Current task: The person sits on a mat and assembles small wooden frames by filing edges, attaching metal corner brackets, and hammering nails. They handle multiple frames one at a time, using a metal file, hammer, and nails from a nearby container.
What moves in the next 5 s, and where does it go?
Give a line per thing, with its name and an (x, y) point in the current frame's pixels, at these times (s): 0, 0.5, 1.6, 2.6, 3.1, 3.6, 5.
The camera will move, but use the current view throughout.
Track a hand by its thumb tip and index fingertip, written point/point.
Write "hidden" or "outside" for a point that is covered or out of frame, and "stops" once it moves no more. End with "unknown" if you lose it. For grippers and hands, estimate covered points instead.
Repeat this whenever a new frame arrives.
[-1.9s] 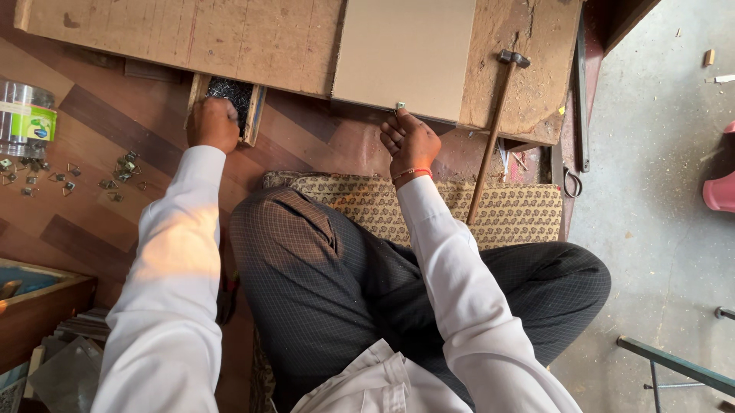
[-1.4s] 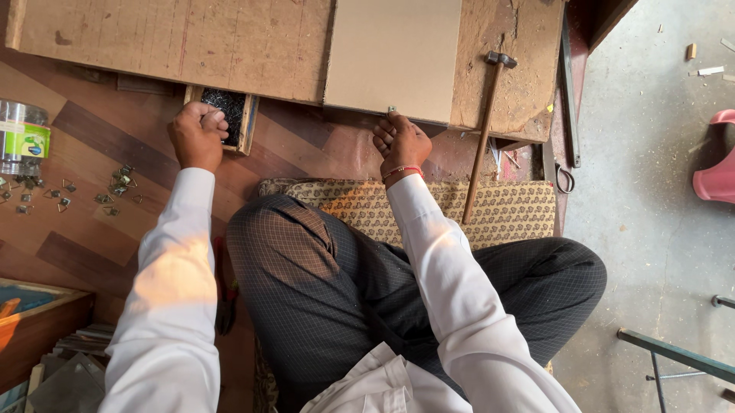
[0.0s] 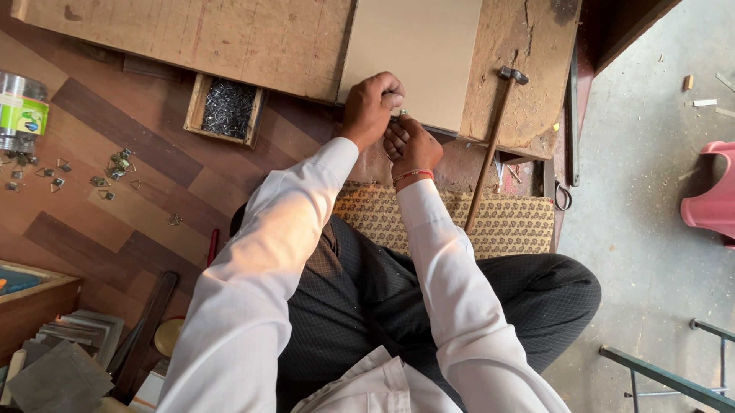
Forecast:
wooden-handled hammer: (491, 143) (491, 143) (491, 143) (491, 143) (491, 143) (491, 143) (444, 155)
right hand: (408, 117)/(402, 117) (407, 118)/(402, 118) (407, 118)/(401, 121) (409, 116)/(403, 119) (405, 115)/(400, 119) (404, 117)/(400, 119) (444, 219)/(455, 192)

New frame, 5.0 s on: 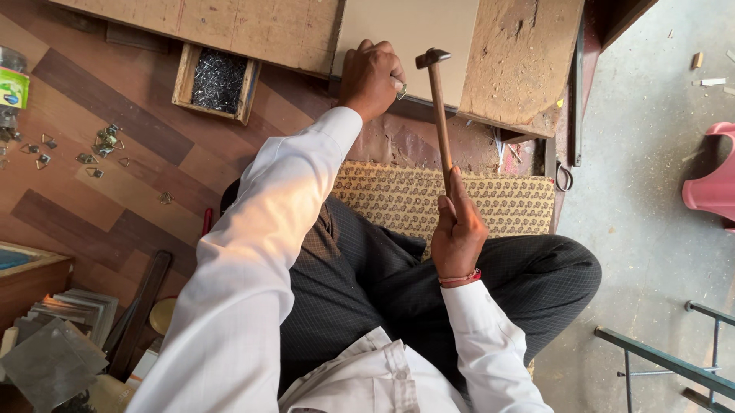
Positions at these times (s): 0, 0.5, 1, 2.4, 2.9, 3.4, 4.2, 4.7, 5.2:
wooden-handled hammer: (443, 132) (451, 141) (458, 126) (453, 142) stops
left hand: (397, 82)/(397, 85) (396, 81)/(396, 84) (386, 77)/(391, 75) (215, 90)/(216, 84) (213, 82)/(218, 81) (288, 61)/(290, 58) (388, 78)/(391, 80) (392, 81)/(393, 82) (391, 72)/(393, 70)

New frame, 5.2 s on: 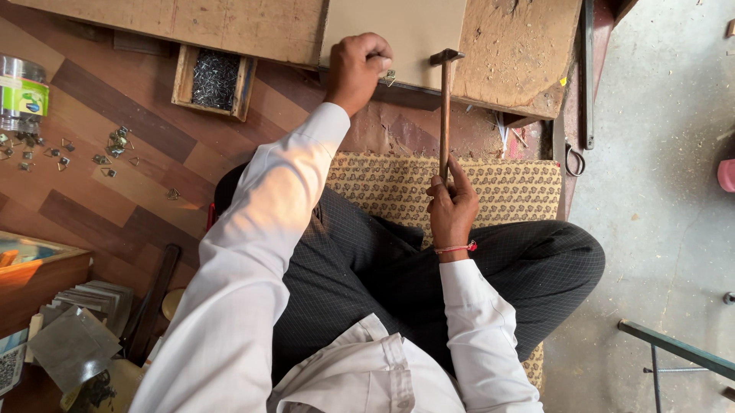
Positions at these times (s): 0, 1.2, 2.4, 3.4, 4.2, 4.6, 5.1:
wooden-handled hammer: (444, 126) (432, 132) (442, 124) (450, 122) (435, 132) (420, 135) (449, 117)
left hand: (386, 60)/(388, 59) (397, 74)/(394, 71) (394, 71)/(393, 71) (395, 88)/(389, 72) (374, 65)/(370, 78) stops

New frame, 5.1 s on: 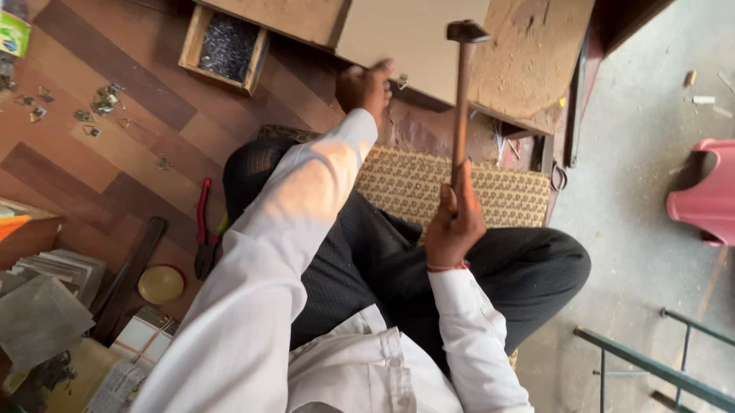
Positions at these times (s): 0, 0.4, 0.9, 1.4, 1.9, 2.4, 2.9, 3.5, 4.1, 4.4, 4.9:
tan rectangular board: (413, 34) (417, 24) (414, 26) outside (443, 13) (433, 25) (418, 18) (422, 20) (423, 26) (422, 28) (422, 21)
wooden-handled hammer: (461, 120) (431, 136) (427, 134) (481, 133) (501, 133) (474, 133) (475, 117) (434, 119) (472, 103) (452, 105) (441, 112)
left hand: (391, 60)/(383, 75) (390, 63)/(382, 78) (388, 60)/(385, 71) (386, 53)/(379, 47) (401, 89)/(413, 63) (377, 76)/(362, 29) (381, 53)/(340, 13) (380, 51)/(350, 19) (379, 47)/(348, 14) stops
right hand: (441, 186)/(457, 164) (435, 188)/(449, 164) (436, 188)/(447, 164) (447, 174)/(459, 160) (458, 175)/(471, 164) (449, 174)/(461, 156) (465, 165)/(477, 143) (449, 174)/(458, 150) (460, 174)/(473, 151) (448, 175)/(456, 149) (442, 177)/(453, 154)

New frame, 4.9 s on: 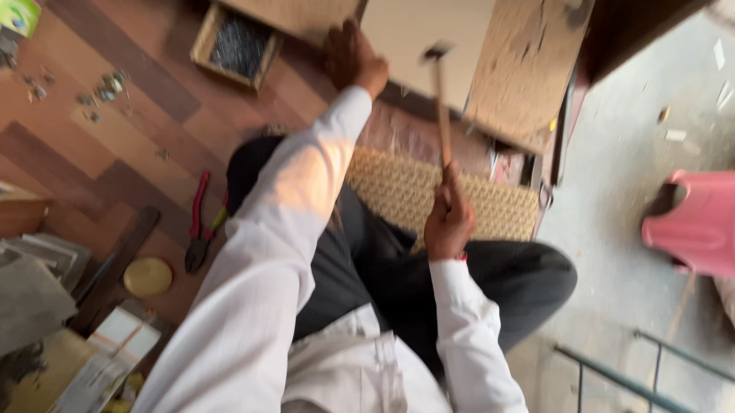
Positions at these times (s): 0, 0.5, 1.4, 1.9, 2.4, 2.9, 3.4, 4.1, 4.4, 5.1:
tan rectangular board: (427, 40) (427, 29) outside (501, 56) outside outside stops
tan rectangular board: hidden hidden outside outside outside outside outside outside outside (450, 54)
wooden-handled hammer: (443, 124) (490, 144) (442, 195) (443, 187) stops
small metal bracket with triangular loop: (404, 90) (404, 90) (440, 80) hidden hidden hidden hidden hidden hidden hidden
left hand: (381, 60)/(352, 24) (350, 28)/(343, 40) (375, 34)/(379, 3) (370, 28)/(398, 17) (362, 5)/(383, 17) (381, 18)/(388, 28) outside outside outside (393, 128)/(404, 130)
right hand: (438, 188)/(450, 166) (473, 170)/(475, 155) (417, 203)/(416, 194) (545, 129)/(517, 120) (601, 10)/outside outside (421, 162)/(420, 146) (415, 153)/(418, 139) (422, 138)/(425, 124) (622, 149)/(619, 140)

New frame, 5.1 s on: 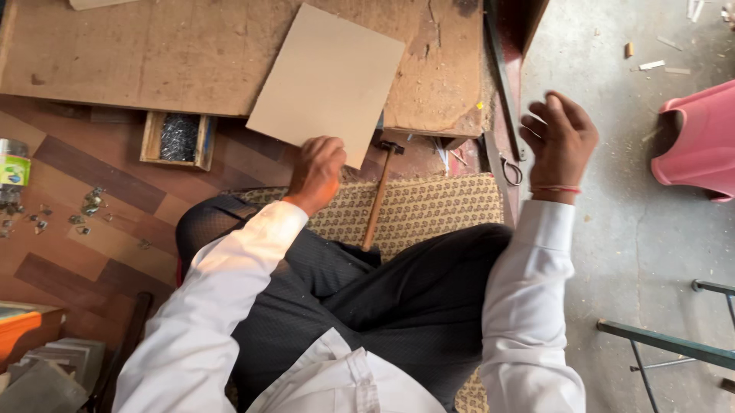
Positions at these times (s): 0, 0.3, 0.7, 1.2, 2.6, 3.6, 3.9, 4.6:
tan rectangular board: (327, 86) (327, 87) (321, 82) (315, 67) (348, 64) (324, 72) stops
flat metal file: (496, 166) (496, 163) (505, 171) (551, 52) outside (398, 5) (410, 84) (411, 91)
left hand: (333, 159)/(342, 157) (328, 149)/(332, 150) (326, 135)/(321, 128) (327, 123)/(328, 121) (352, 131)/(349, 119) (335, 126)/(333, 120) (338, 129)/(335, 120) (340, 129)/(339, 125)
right hand: (546, 107)/(543, 99) (510, 185)/(520, 184) (507, 204)/(512, 203) (534, 146)/(531, 132) outside (407, 38)/(409, 25) (412, 99)/(417, 92) (411, 115)/(417, 104)

